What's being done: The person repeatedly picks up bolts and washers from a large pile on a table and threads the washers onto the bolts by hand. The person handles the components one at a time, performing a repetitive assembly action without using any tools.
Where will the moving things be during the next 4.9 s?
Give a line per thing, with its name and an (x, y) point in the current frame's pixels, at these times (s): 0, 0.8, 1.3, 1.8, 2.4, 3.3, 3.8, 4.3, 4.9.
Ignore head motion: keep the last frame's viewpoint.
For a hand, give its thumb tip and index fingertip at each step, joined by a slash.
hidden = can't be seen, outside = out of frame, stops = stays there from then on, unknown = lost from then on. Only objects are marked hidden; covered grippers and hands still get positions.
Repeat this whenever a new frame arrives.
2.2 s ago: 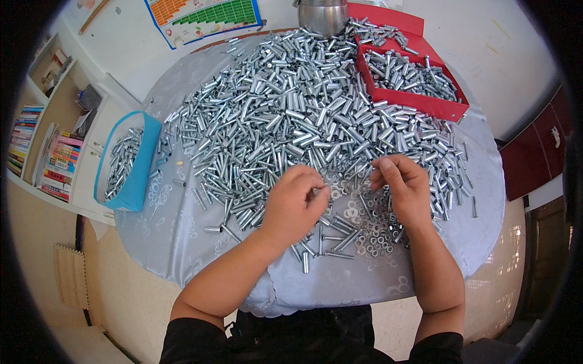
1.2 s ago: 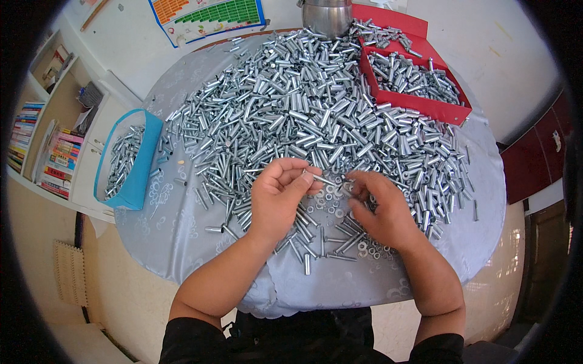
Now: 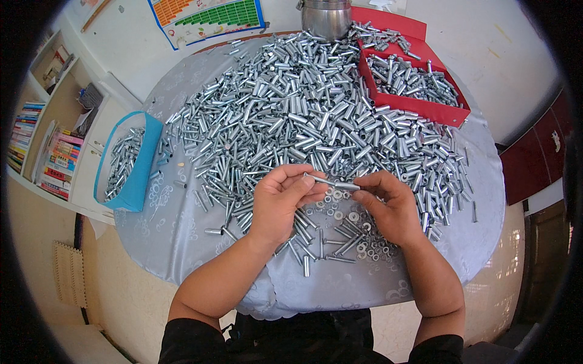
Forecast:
steel bolt: (321, 180) (336, 186) (325, 180) (333, 188) stops
steel sleeve tube: (346, 186) (344, 187) (325, 180) (332, 188) (332, 189) (337, 192) (337, 192) (340, 193) (337, 188)
left hand: (307, 178)/(312, 169) (329, 197)/(335, 180) (318, 187)/(320, 177) (323, 193)/(325, 183) (323, 194)/(326, 185) stops
right hand: (358, 195)/(358, 184) (359, 197)/(357, 187) (361, 202)/(359, 193) (359, 217)/(358, 211) (361, 202)/(362, 197) (363, 195)/(360, 187) (362, 197)/(360, 188) (361, 196)/(360, 186) (362, 202)/(362, 195)

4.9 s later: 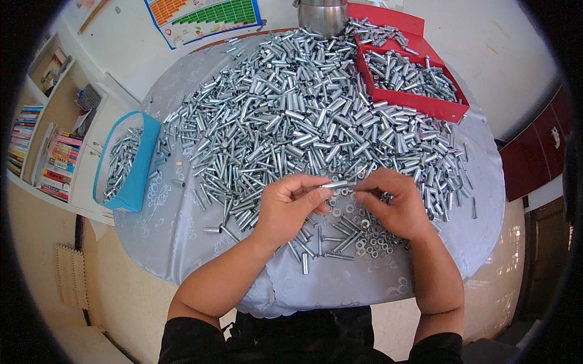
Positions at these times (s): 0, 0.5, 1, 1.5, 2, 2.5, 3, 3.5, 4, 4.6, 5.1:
right hand: (360, 199)/(361, 191) (364, 217)/(363, 209) (363, 212)/(363, 206) (362, 185)/(363, 182) (362, 189)/(359, 184) (364, 193)/(360, 182) (363, 193)/(360, 181) (362, 194)/(359, 183) (360, 196)/(357, 186) (360, 198)/(359, 183) (362, 194)/(363, 183)

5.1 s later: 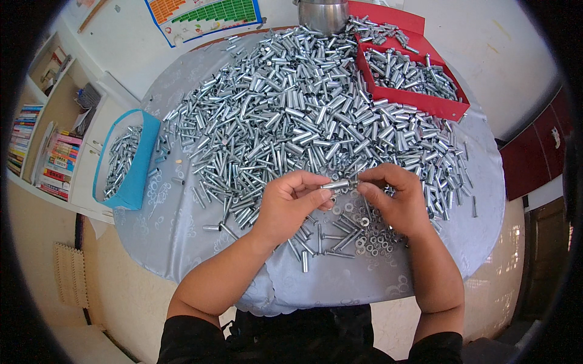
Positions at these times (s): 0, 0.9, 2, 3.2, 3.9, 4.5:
steel hex nut: hidden (363, 179) (360, 179) (355, 186) stops
right hand: (363, 191)/(363, 181) (366, 183)/(370, 179) (362, 187)/(358, 172) (357, 188)/(358, 183) (356, 196)/(360, 185) (357, 201)/(359, 194)

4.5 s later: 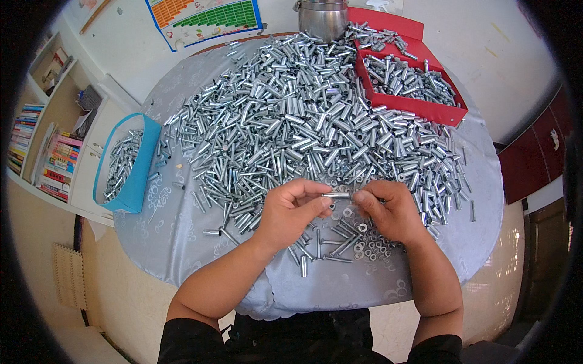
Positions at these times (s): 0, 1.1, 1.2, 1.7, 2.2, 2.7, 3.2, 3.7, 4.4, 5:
left hand: (326, 201)/(328, 191) (326, 202)/(329, 193) (326, 201)/(329, 192) (311, 187)/(312, 175) (304, 183)/(307, 174) (311, 198)/(303, 191) (299, 193)/(296, 190) (303, 184)/(301, 179) (322, 181)/(321, 176) (302, 175)/(300, 168)
right hand: (355, 207)/(357, 200) (352, 211)/(353, 196) (352, 206)/(353, 192) (368, 201)/(360, 189) (403, 160)/(383, 163) (393, 165)/(382, 169) (392, 164)/(386, 161) (380, 170)/(378, 162) (378, 172)/(376, 164) (361, 190)/(357, 180)

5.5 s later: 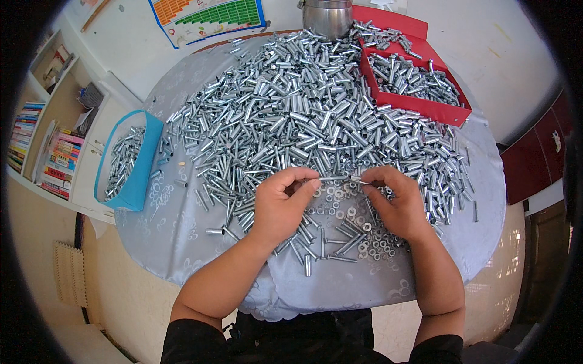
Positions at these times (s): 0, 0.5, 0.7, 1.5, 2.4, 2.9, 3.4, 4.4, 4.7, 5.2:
steel bolt: (332, 178) (337, 188) (343, 191) (336, 185) (340, 190) (340, 190) (333, 181) (337, 185) (340, 187) (343, 193)
steel sleeve tube: (359, 179) (352, 185) (349, 190) (336, 185) (340, 190) (341, 190) (333, 181) (337, 185) (340, 187) (343, 193)
left hand: (316, 185)/(316, 176) (326, 197)/(329, 185) (329, 198)/(334, 185) (326, 191)/(327, 181) (329, 196)/(331, 184) (330, 198)/(333, 189) (323, 188)/(326, 178) (327, 191)/(327, 182) (329, 194)/(330, 184) (332, 199)/(334, 189)
right hand: (370, 190)/(369, 179) (364, 195)/(366, 182) (363, 196)/(364, 183) (359, 212)/(358, 203) (364, 193)/(365, 189) (359, 199)/(360, 188) (369, 190)/(370, 181) (366, 195)/(369, 190) (364, 191)/(366, 186) (360, 199)/(361, 190)

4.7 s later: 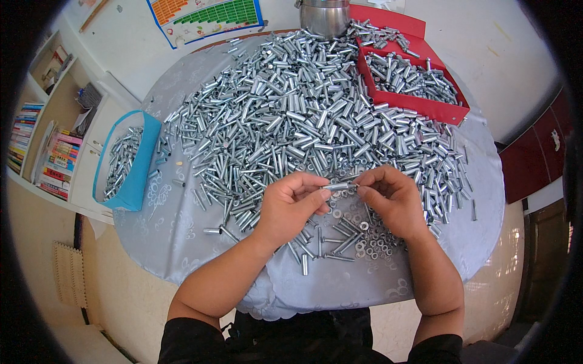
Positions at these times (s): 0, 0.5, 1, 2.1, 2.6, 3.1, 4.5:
right hand: (361, 190)/(363, 185) (357, 198)/(358, 190) (368, 184)/(370, 174) (360, 190)/(357, 178) (359, 192)/(357, 187) (360, 196)/(361, 190) (356, 201)/(357, 192)

